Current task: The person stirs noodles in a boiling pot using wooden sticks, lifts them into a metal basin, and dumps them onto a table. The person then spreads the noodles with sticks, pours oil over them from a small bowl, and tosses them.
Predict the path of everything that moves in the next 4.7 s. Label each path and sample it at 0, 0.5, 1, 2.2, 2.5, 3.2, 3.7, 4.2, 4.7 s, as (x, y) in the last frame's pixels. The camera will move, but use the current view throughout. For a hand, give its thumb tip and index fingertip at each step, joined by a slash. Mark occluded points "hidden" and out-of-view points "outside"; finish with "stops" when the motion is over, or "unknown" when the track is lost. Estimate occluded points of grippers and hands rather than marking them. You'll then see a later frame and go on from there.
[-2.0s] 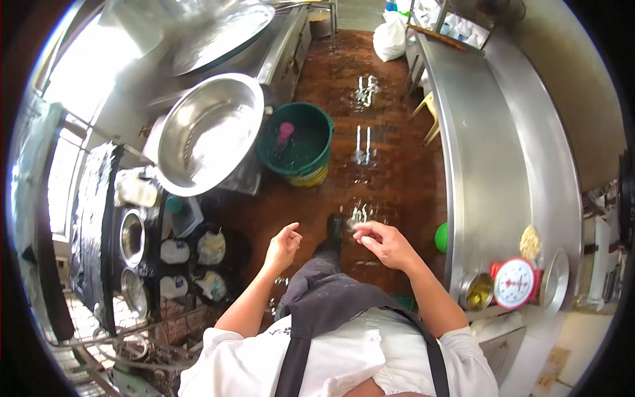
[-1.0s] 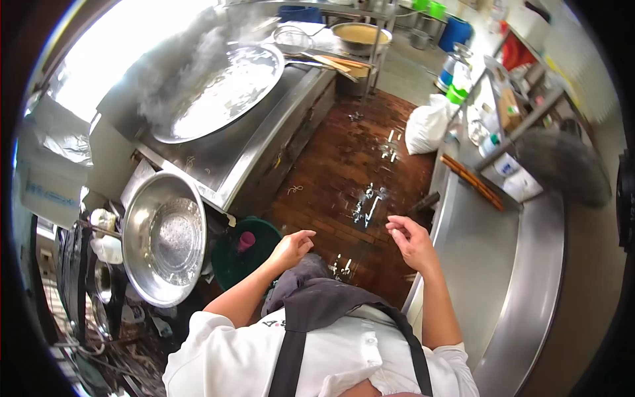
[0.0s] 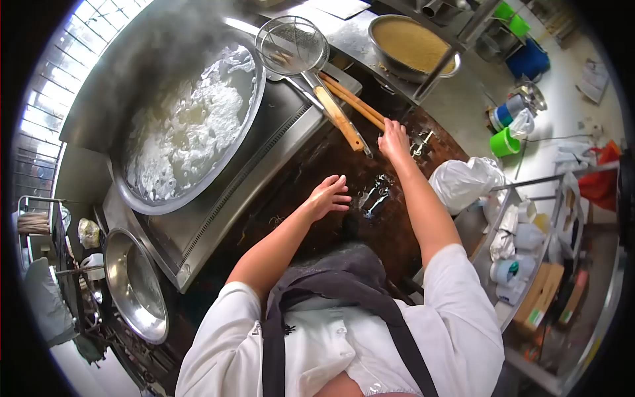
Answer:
long orange wooden stick: (354, 104) (363, 108) (423, 119) (171, 279) (153, 244) (168, 165) (171, 158) (175, 191) (149, 207)
long brownish wooden stick: (358, 100) (367, 101) (415, 101) (165, 231) (174, 156) (231, 88) (212, 81) (229, 87) (217, 99)
batch of yellow noodles: hidden hidden hidden (134, 165) (134, 165) (155, 107) (164, 97) (149, 114) (132, 128)
left hand: (344, 179)/(337, 179) (376, 150)/(372, 150) (374, 176)/(371, 174) (204, 325)/(197, 317) (183, 316)/(172, 301) (161, 190)/(156, 184) (159, 182)/(159, 174) (165, 232)/(161, 214) (141, 252)/(135, 237)
right hand: (381, 138)/(387, 118) (405, 141)/(406, 127) (486, 187)/(490, 179) (219, 263)/(221, 254) (223, 193)/(226, 176) (245, 89)/(249, 87) (219, 75)/(227, 78) (244, 83)/(252, 84) (248, 92)/(240, 85)

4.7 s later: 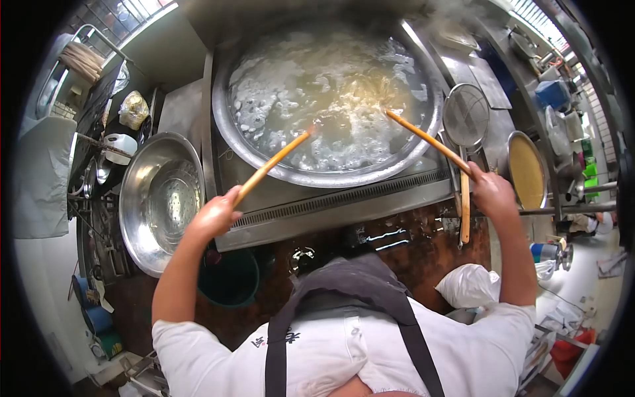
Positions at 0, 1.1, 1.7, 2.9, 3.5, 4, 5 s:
long orange wooden stick: (270, 165) (307, 153) (254, 199) (328, 128) (277, 200) (210, 230) (285, 143)
long brownish wooden stick: (434, 143) (402, 126) (433, 168) (404, 98) (438, 148) (340, 158) (360, 131)
batch of yellow noodles: (359, 94) (346, 83) (333, 110) (359, 78) (343, 121) (340, 118) (316, 99)
left hand: (241, 216)/(240, 191) (288, 183)/(289, 171) (212, 264)/(212, 232) (308, 161)/(309, 138) (234, 254)/(236, 232) (200, 312)/(198, 297) (273, 156)/(275, 175)
right hand: (478, 183)/(471, 164) (426, 142)/(425, 140) (490, 223)/(482, 190) (420, 108)/(425, 121) (489, 217)/(495, 206) (362, 187)/(366, 182) (372, 139)/(374, 147)

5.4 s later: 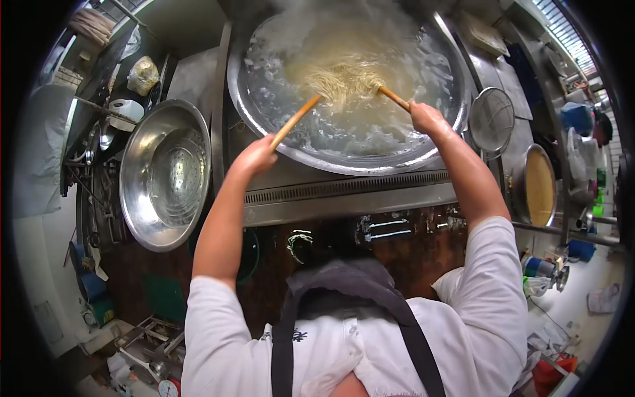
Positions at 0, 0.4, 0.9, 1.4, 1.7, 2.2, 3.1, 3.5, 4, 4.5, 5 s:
long orange wooden stick: (292, 122) (229, 193) (232, 147) (324, 107) (343, 85) (348, 96) (208, 158) (262, 110) (301, 73) (198, 169) (187, 199)
long brownish wooden stick: (396, 99) (379, 145) (412, 178) (460, 133) (419, 89) (423, 78) (425, 135) (368, 105) (381, 73) (328, 120) (320, 161)
batch of yellow noodles: (347, 79) (340, 86) (344, 108) (351, 92) (347, 94) (363, 57) (295, 99) (344, 85) (354, 70) (345, 77) (286, 109)
left hand: (274, 156)/(276, 140) (207, 280)/(202, 254) (203, 224)/(196, 195) (309, 122)/(301, 131) (336, 93)/(330, 99) (332, 124)/(329, 113) (162, 218)/(167, 188) (244, 128)/(242, 145) (290, 99)/(287, 91) (178, 254)/(172, 227) (174, 259)/(168, 232)
right hand: (415, 112)/(416, 112) (408, 169)/(404, 162) (462, 229)/(472, 222) (477, 161)/(482, 162) (428, 102)/(428, 106) (440, 89)/(438, 99) (464, 213)/(477, 211) (385, 117)/(387, 126) (389, 87)/(392, 86) (346, 146)/(348, 140) (374, 216)/(380, 206)

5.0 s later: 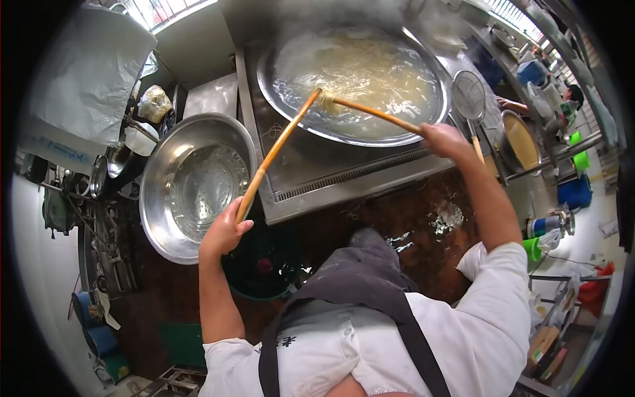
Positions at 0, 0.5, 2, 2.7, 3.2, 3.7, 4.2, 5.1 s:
long orange wooden stick: (272, 154) (325, 137) (361, 145) (287, 196) (311, 130) (367, 109) (372, 77) (389, 117)
long brownish wooden stick: (380, 114) (452, 127) (465, 104) (390, 128) (450, 110) (443, 99) (407, 70) (462, 96)
batch of yellow noodles: (352, 81) (361, 82) (398, 78) (388, 91) (388, 82) (370, 75) (375, 78) (401, 74)
left hand: (251, 224)/(242, 197) (306, 170)/(300, 164) (336, 186)/(338, 165) (267, 291)/(256, 265) (285, 199)/(278, 171) (365, 124)/(358, 126) (371, 84)/(363, 87) (379, 143)/(376, 130)
right hand: (426, 142)/(427, 136) (479, 145)/(480, 148) (502, 130)/(501, 130) (409, 153)/(410, 145) (503, 143)/(497, 128) (461, 105)/(463, 114) (415, 70)/(416, 78) (490, 116)/(491, 120)

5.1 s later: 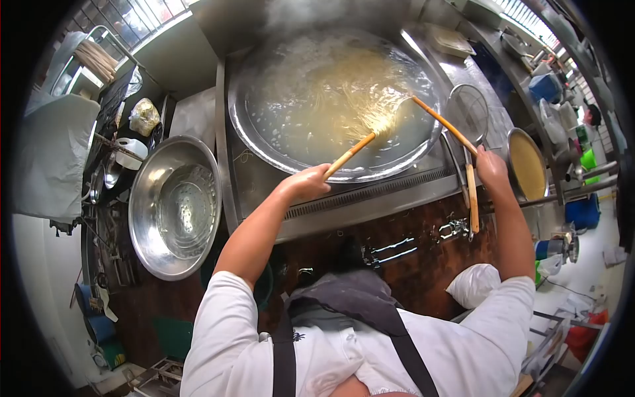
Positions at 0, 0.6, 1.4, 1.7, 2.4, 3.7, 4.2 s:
long orange wooden stick: (347, 156) (225, 225) (256, 171) (315, 152) (224, 228) (283, 105) (300, 89)
long brownish wooden stick: (447, 125) (354, 165) (388, 160) (433, 159) (366, 174) (413, 101) (394, 82)
batch of yellow noodles: (365, 101) (360, 108) (319, 112) (331, 107) (330, 112) (330, 111) (340, 97)
left hand: (330, 189)/(331, 171) (211, 308)/(204, 281) (241, 225)/(236, 201) (302, 190)/(298, 178) (204, 306)/(200, 278) (273, 121)/(272, 123) (284, 114)/(283, 104)
right hand: (481, 154)/(483, 157) (372, 192)/(375, 183) (451, 207)/(447, 190) (491, 227)/(491, 213) (384, 218)/(391, 208) (430, 106)/(432, 118) (411, 86)/(414, 95)

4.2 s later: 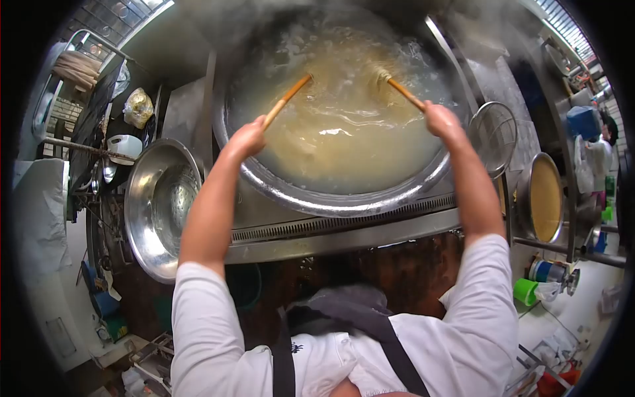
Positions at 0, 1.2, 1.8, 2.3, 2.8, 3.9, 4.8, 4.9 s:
long orange wooden stick: (284, 100) (281, 186) (236, 253) (189, 290) (206, 296) (227, 224) (280, 180) (278, 183)
long brownish wooden stick: (407, 94) (433, 175) (432, 205) (313, 227) (280, 338) (423, 145) (347, 120) (338, 125)
batch of yellow noodles: (342, 99) (328, 111) (330, 131) (313, 121) (316, 145) (316, 145) (284, 118) (274, 111)
left hand: (263, 135)/(264, 119) (270, 225)/(270, 209) (205, 302)/(202, 281) (197, 342)/(195, 334) (218, 337)/(216, 330) (252, 276)/(249, 263) (293, 184)/(287, 185) (293, 189)/(286, 189)
right hand: (428, 104)/(431, 114) (491, 260)/(492, 244) (456, 259)/(465, 248) (341, 266)/(348, 254) outside (484, 208)/(489, 200) (376, 140)/(376, 134) (365, 148)/(369, 141)

